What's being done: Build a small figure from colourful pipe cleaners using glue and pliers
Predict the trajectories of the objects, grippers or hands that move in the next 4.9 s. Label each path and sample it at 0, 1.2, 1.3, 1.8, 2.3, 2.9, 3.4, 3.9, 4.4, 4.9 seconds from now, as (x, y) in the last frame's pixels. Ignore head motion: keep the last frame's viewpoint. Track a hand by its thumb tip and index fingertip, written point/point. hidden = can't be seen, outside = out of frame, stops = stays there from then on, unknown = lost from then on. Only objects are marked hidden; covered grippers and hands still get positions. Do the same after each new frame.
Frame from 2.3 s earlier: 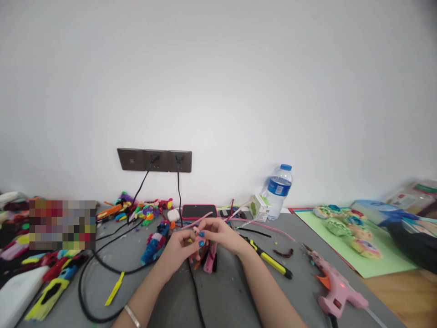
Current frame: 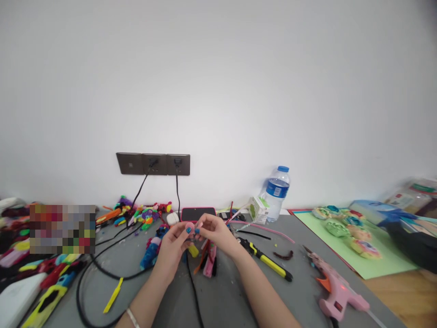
pink pipe cleaner spiral: (193, 228) (195, 234) (195, 231) (194, 231) (193, 228) (196, 231) (196, 236) stops
left hand: (192, 228)/(191, 225) (197, 244)/(191, 238) (196, 238)/(192, 232) (195, 232)/(192, 232) (190, 228)/(187, 227) (194, 231)/(189, 232) (197, 234)/(194, 236) (199, 236)/(195, 240) (194, 232)/(195, 233) (196, 232)/(198, 235)
right hand: (195, 229)/(200, 228) (195, 241)/(199, 241) (196, 231)/(198, 233) (195, 231)/(197, 232) (197, 226)/(199, 226) (201, 229)/(202, 229) (197, 233)/(200, 232) stops

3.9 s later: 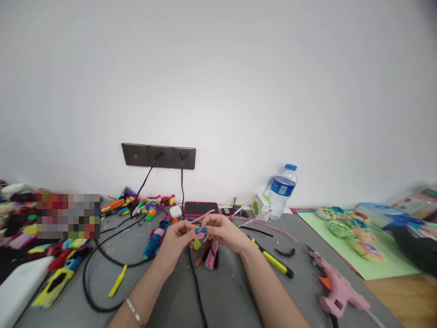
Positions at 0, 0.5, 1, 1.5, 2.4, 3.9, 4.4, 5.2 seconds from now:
pink pipe cleaner spiral: (200, 232) (199, 229) (200, 229) (197, 226) (202, 235) (199, 225) (206, 212) (200, 223)
yellow pipe cleaner roll: (197, 244) (197, 244) (197, 244) (197, 244) (197, 244) (197, 244) (197, 242) (192, 224)
left hand: (202, 229)/(198, 233) (197, 224)/(198, 226) (199, 225)/(201, 228) (196, 223)/(194, 221) (203, 233)/(200, 233) (199, 227)/(198, 224) (191, 244)/(204, 243) (195, 228)/(200, 221)
right hand: (201, 228)/(203, 229) (201, 227)/(201, 228) (201, 226)/(202, 228) (202, 228)/(202, 227) (204, 232)/(206, 231) (200, 227)/(204, 228) (209, 213)/(211, 216) (202, 222)/(203, 223)

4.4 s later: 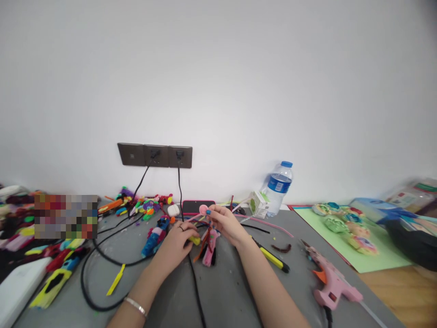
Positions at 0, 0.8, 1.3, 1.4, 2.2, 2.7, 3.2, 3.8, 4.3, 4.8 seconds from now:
pink pipe cleaner spiral: (203, 210) (197, 222) (200, 218) (197, 220) (199, 218) (201, 216) (197, 222) (197, 223) (202, 216) (201, 226)
yellow pipe cleaner roll: (195, 240) (190, 222) (184, 223) (184, 224) (185, 225) (191, 221) (190, 224) (189, 224) (192, 221) (187, 223)
left hand: (189, 242)/(202, 241) (193, 226)/(197, 220) (190, 226)/(192, 219) (190, 223)/(192, 222) (187, 222)/(189, 218) (195, 224)/(194, 218) (194, 225)/(195, 222) (194, 224)/(197, 225) (193, 225)/(195, 217) (190, 228)/(190, 221)
right hand: (206, 211)/(209, 214) (199, 220)/(201, 221) (201, 218)/(204, 214) (200, 219)/(202, 216) (200, 218)/(201, 219) (201, 217)/(202, 215) (197, 220)/(199, 218) (196, 220)/(202, 226) (203, 212)/(204, 213) (200, 227)/(200, 221)

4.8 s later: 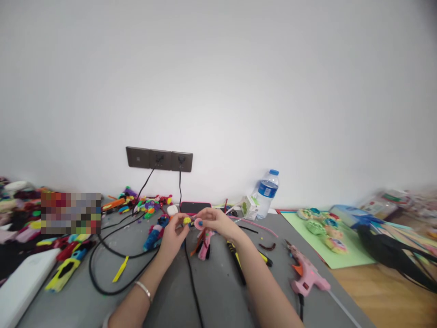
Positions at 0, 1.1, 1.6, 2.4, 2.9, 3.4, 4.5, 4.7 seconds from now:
left hand: (189, 225)/(188, 219) (198, 226)/(196, 226) (200, 231)/(199, 229) (196, 223)/(193, 221) (195, 219)/(195, 217) (195, 227)/(191, 205) (194, 225)/(191, 229) (193, 225)/(192, 229)
right hand: (197, 224)/(198, 219) (196, 225)/(197, 225) (202, 218)/(203, 221) (200, 221)/(201, 220) (199, 222)/(200, 225) (204, 218)/(202, 220) (199, 225)/(199, 229) (197, 227)/(198, 230)

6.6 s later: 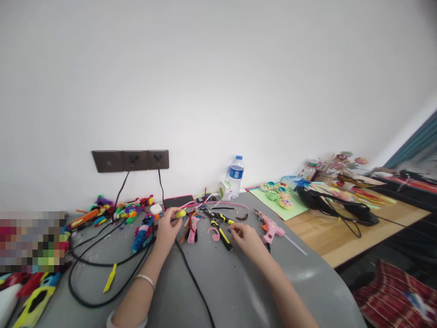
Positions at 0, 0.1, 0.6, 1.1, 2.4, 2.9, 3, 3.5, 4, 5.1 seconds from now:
yellow pipe cleaner roll: (180, 214) (180, 213) (188, 220) (193, 226) (193, 226) (189, 221) (189, 220) (190, 223) stops
left hand: (181, 218)/(181, 213) (181, 218)/(181, 213) (190, 224)/(189, 221) (192, 230)/(195, 227) (194, 229)/(193, 228) (189, 225)/(191, 221) (188, 224)/(190, 219) (191, 226)/(193, 223) (191, 228)/(195, 225) (191, 230)/(195, 226)
right hand: (231, 231)/(228, 233) (237, 229)/(234, 230) (218, 204)/(214, 201) (176, 211)/(179, 199) (173, 213)/(173, 200) (211, 195)/(208, 190) (227, 200)/(224, 195) (222, 210)/(219, 206) (182, 201)/(182, 197) (174, 212)/(172, 200)

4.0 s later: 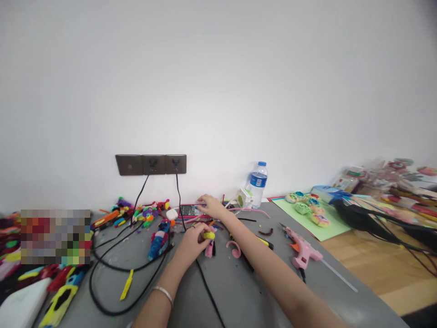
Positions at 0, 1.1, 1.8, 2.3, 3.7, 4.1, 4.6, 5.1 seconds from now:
yellow pipe cleaner roll: (209, 236) (209, 236) (209, 236) (209, 236) (209, 236) (209, 236) (209, 236) (206, 227)
left hand: (209, 239)/(212, 236) (208, 241)/(213, 236) (209, 240)/(213, 236) (209, 240)/(212, 237) (208, 241)/(213, 237) (208, 241)/(213, 236) (209, 240)/(213, 236) (205, 231)/(207, 225)
right hand: (198, 207)/(198, 202) (189, 218)/(188, 205) (199, 220)/(197, 204) (186, 218)/(189, 206) (190, 219)/(189, 206) (192, 219)/(189, 207) (193, 216)/(189, 204) (293, 240)/(300, 255)

